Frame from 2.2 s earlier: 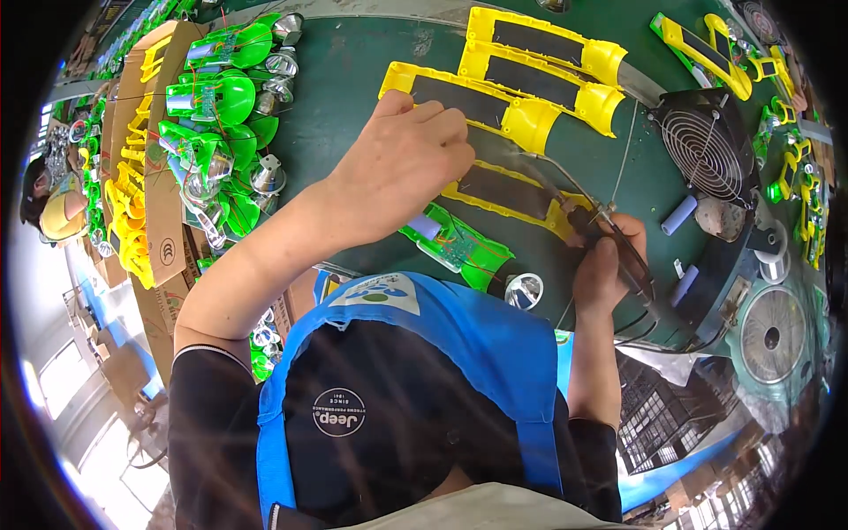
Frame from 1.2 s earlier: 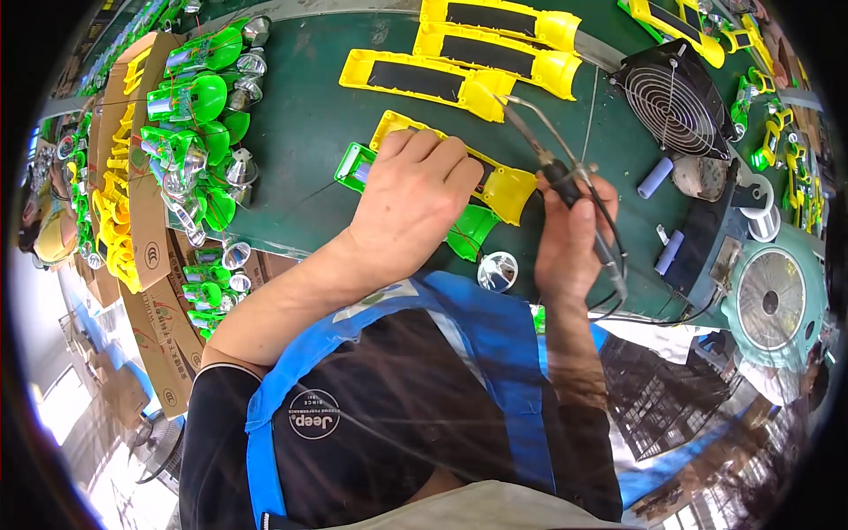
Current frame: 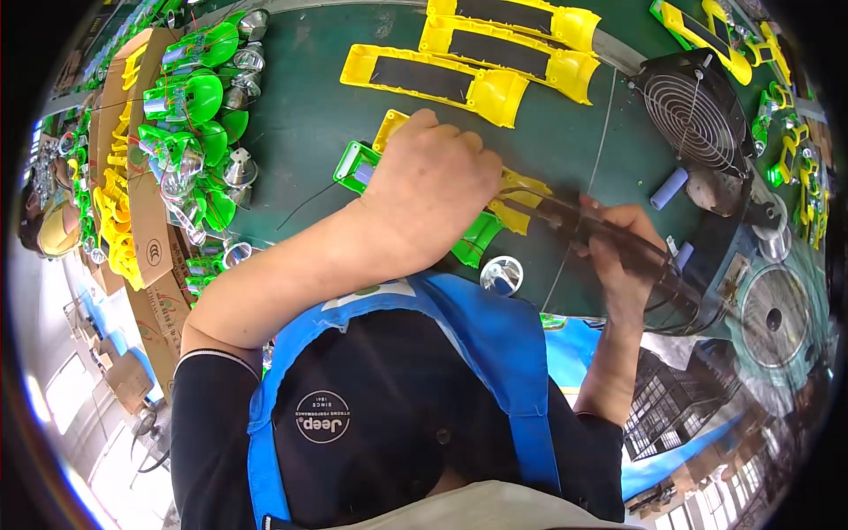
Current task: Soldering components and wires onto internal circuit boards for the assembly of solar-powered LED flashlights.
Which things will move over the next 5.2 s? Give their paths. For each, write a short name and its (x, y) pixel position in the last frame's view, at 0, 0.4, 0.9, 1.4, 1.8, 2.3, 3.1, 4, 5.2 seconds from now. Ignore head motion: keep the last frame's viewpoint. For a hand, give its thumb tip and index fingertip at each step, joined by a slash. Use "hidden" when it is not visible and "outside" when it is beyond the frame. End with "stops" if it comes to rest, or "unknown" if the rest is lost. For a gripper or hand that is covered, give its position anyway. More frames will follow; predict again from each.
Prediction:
soldering iron with solder feed tube: (586, 228) (586, 223) (569, 213) (584, 218) (608, 207) (588, 236) (567, 250) (561, 252) (532, 139)
yellow flashlight shell with solar panel: (464, 170) (465, 172) (464, 169) (464, 167) (464, 167) (464, 167) (464, 167) (464, 167) (419, 213)
green flashlight body with circuit board and reflector: (424, 204) (425, 205) (425, 205) (430, 214) (430, 214) (437, 215) (441, 220) (448, 224) (430, 243)
left hand: (463, 184)/(465, 178) (464, 183)/(464, 180) (466, 186)/(464, 182) (430, 167)/(422, 142) (346, 213)/(346, 199) (400, 224)/(407, 211) (416, 222)/(417, 222) (418, 221)/(412, 223) (356, 240)/(369, 212)
right hand: (595, 231)/(601, 221) (577, 260)/(606, 219) (557, 240)/(580, 211) (576, 241)/(601, 209) (618, 239)/(623, 210) (604, 250)/(600, 225) (583, 249)/(577, 230) (564, 256)/(568, 238) (512, 150)/(535, 123)

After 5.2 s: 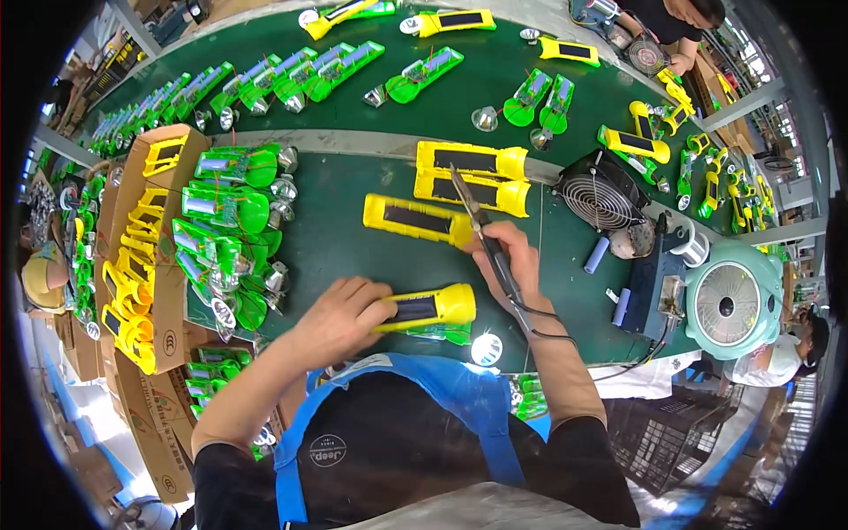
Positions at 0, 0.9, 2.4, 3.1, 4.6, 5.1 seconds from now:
soldering iron with solder feed tube: (490, 246) (517, 304) (555, 304) (525, 312) (543, 299) (555, 293)
yellow flashlight shell with solar panel: (421, 309) (458, 89) hidden hidden hidden hidden
green flashlight body with circuit board and reflector: (431, 331) (461, 101) hidden hidden hidden hidden
yellow flashlight shell with solar panel: (421, 220) (451, 273) (443, 242) stops
green flashlight body with circuit board and reflector: (527, 98) (555, 92) (444, 282) (442, 282) (440, 283) (416, 297)
left hand: (375, 334)/(389, 308) (531, 109)/(536, 89) (455, 296)/(458, 291) (441, 288)/(443, 283) (444, 293)/(444, 284) (464, 311)/(474, 297)
right hand: (478, 257)/(491, 235) (499, 306)/(514, 286) (569, 318)/(566, 300) (534, 314)/(538, 308) (548, 310)/(558, 296) (562, 303)/(571, 287)

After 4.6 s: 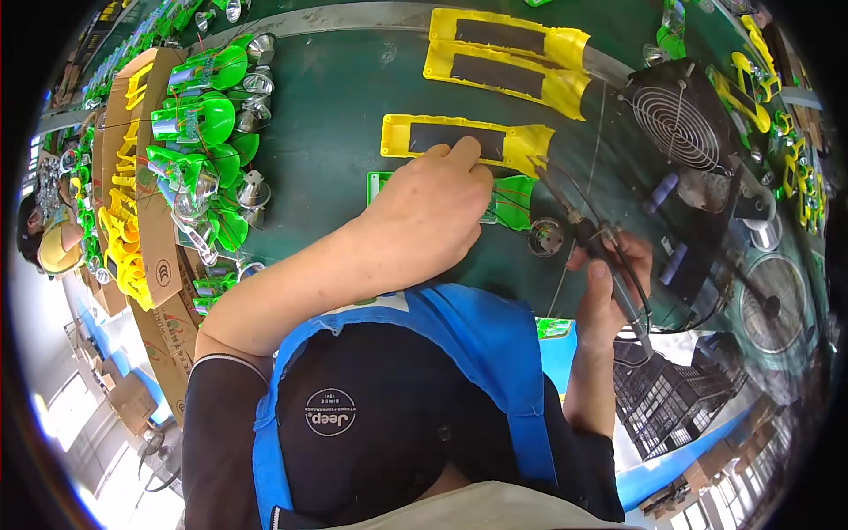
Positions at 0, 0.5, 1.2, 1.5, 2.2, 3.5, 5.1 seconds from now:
soldering iron with solder feed tube: (591, 241) (609, 238) (533, 163) (574, 206) (568, 210) (608, 201) (581, 238)
yellow flashlight shell with solar panel: (466, 142) (466, 142) (463, 148) (489, 187) (488, 190) (508, 188) (467, 181)
green flashlight body with circuit board and reflector: (457, 197) (420, 215) (415, 223) (415, 223) (415, 223) (397, 218) (432, 212)
left hand: (461, 209)/(463, 198) (485, 239)/(500, 224) (458, 195)/(456, 186) (426, 164)/(422, 160) (431, 168)/(431, 168) (439, 211)/(441, 208) (472, 200)/(477, 195)
right hand: (595, 259)/(610, 240) (616, 257)/(629, 234) (515, 169)/(535, 149) (569, 217)/(584, 202) (548, 200)/(550, 192) (615, 216)/(622, 193) (582, 236)/(586, 224)

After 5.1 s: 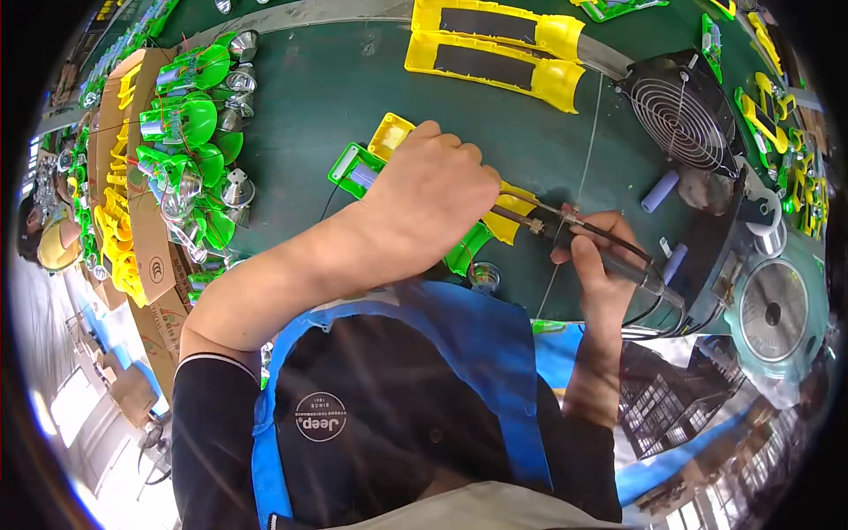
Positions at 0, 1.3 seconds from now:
soldering iron with solder feed tube: (572, 238) (572, 220)

